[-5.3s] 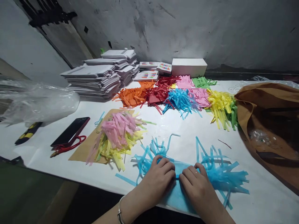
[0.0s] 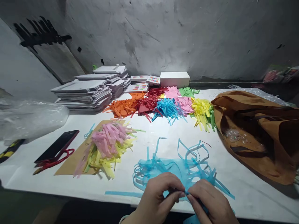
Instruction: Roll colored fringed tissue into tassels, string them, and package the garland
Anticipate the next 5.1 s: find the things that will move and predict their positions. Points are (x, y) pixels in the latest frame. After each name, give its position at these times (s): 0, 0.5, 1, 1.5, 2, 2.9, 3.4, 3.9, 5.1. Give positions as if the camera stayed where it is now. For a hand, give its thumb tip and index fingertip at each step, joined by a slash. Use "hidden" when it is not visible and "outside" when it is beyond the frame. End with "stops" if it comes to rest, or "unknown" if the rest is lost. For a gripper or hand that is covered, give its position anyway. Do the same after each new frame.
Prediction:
blue fringed tissue tassel: (186, 195) (175, 212) (107, 140) stops
blue fringed tissue tassel: (172, 170) (172, 170) (172, 170) (172, 170) (175, 181) (175, 180) (166, 178) (171, 181) (168, 180)
left hand: (182, 191)/(185, 195) (163, 203)/(165, 212) unknown
right hand: (192, 193)/(189, 203) (186, 211)/(183, 211) (170, 202)/(166, 189) (175, 209)/(171, 194) (187, 198)/(179, 188) (186, 172)/(185, 167) (180, 191)/(171, 185) (184, 188)/(179, 187) (174, 180)/(170, 187)

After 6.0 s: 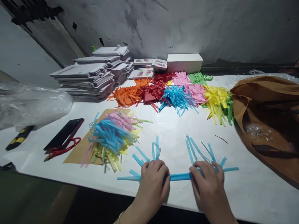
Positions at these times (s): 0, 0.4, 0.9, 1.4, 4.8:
blue fringed tissue tassel: (180, 177) (175, 177) (182, 178) (186, 177) (210, 216)
left hand: (166, 174)/(169, 177) (170, 176)/(174, 181) (171, 173)/(172, 177) (171, 169)/(174, 174) (205, 215)/(205, 214)
right hand: (193, 173)/(188, 174) (181, 177)/(179, 182) (196, 179)/(190, 183) (199, 178)/(195, 179) unknown

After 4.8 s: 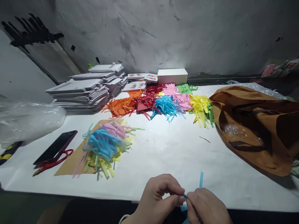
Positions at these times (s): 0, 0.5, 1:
blue fringed tissue tassel: (188, 200) (182, 215) (182, 218)
left hand: (184, 200)/(183, 199) (181, 214)/(183, 212) (185, 215)/(183, 214)

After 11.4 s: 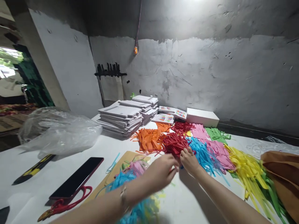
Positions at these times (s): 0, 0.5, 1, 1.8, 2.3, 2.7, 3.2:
red fringed tissue sheet: (176, 144) (182, 149) outside outside hidden hidden outside
left hand: (176, 174)/(177, 173) (177, 149)/(177, 145) (193, 162)/(192, 155) outside outside outside outside
right hand: (179, 159)/(179, 155) (185, 163)/(184, 164) outside outside outside outside outside

